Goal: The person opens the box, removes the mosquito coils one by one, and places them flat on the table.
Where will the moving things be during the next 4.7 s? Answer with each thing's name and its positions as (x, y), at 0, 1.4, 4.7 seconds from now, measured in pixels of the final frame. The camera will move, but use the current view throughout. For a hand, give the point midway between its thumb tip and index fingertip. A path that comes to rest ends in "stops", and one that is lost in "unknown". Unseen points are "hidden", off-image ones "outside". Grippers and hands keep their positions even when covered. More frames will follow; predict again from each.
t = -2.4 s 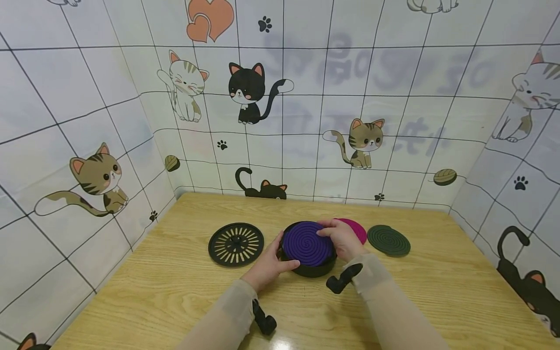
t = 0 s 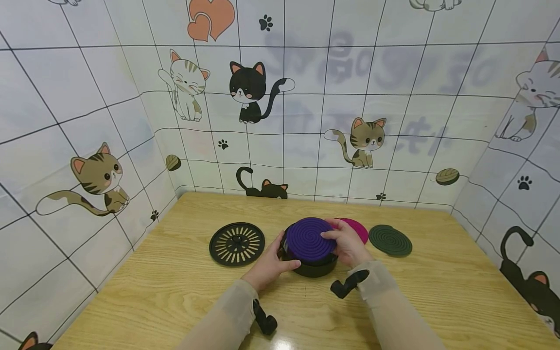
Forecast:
purple mosquito coil: (311, 239) (378, 228) (438, 249)
right hand: (326, 227) (395, 225) (412, 229)

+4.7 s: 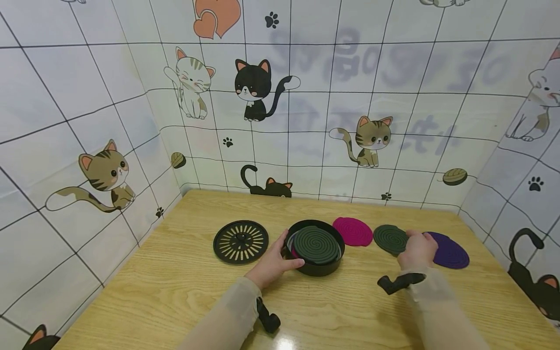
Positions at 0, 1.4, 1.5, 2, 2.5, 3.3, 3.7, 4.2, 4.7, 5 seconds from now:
right hand: (418, 229) (326, 224) (325, 226) (323, 229) (324, 226) (328, 225) (327, 225) (324, 226) stops

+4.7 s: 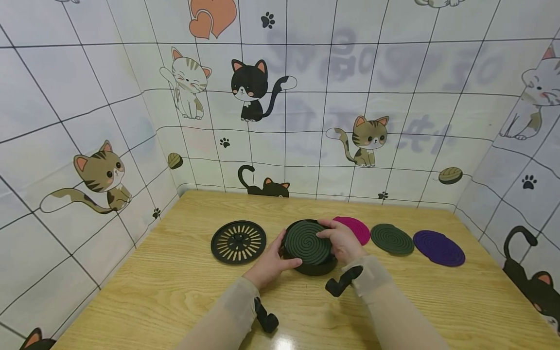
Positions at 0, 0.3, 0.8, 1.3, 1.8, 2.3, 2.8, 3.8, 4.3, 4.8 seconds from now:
green mosquito coil: (309, 242) (309, 242) (309, 242) (310, 239) (330, 237) (355, 244) (371, 255) (365, 270) stops
right hand: (321, 227) (321, 228) (322, 228) (326, 227) (342, 226) (369, 232) (386, 244) (379, 258) stops

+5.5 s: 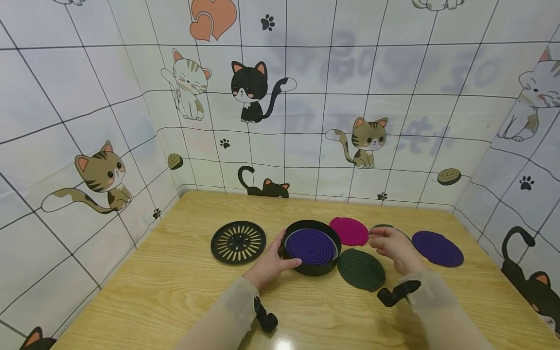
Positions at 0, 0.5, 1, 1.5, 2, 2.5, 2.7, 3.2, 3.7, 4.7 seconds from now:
right hand: (374, 236) (347, 218) (329, 219) (323, 226) (321, 228) stops

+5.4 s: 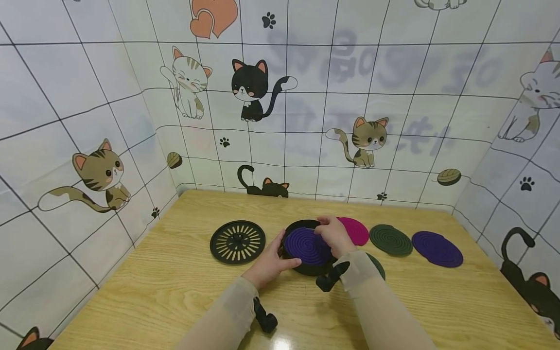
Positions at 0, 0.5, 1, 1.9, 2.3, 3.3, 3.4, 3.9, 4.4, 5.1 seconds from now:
purple mosquito coil: (308, 246) (309, 246) (308, 246) (308, 245) (308, 245) (308, 244) (308, 244) (308, 243) (310, 241) (324, 236)
right hand: (321, 225) (324, 224) (322, 224) (320, 231) (320, 232) (317, 231) (317, 231) (317, 231) (322, 228) (336, 225)

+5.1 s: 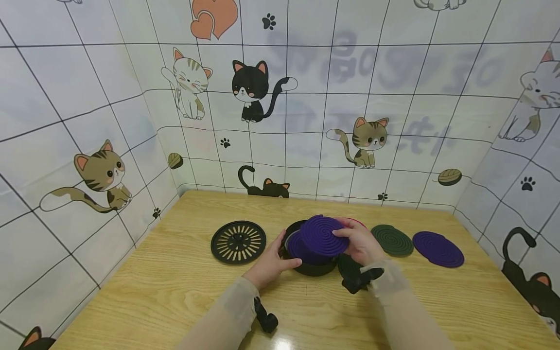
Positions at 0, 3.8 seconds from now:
purple mosquito coil: (325, 236) (413, 281)
right hand: (336, 226) (418, 248)

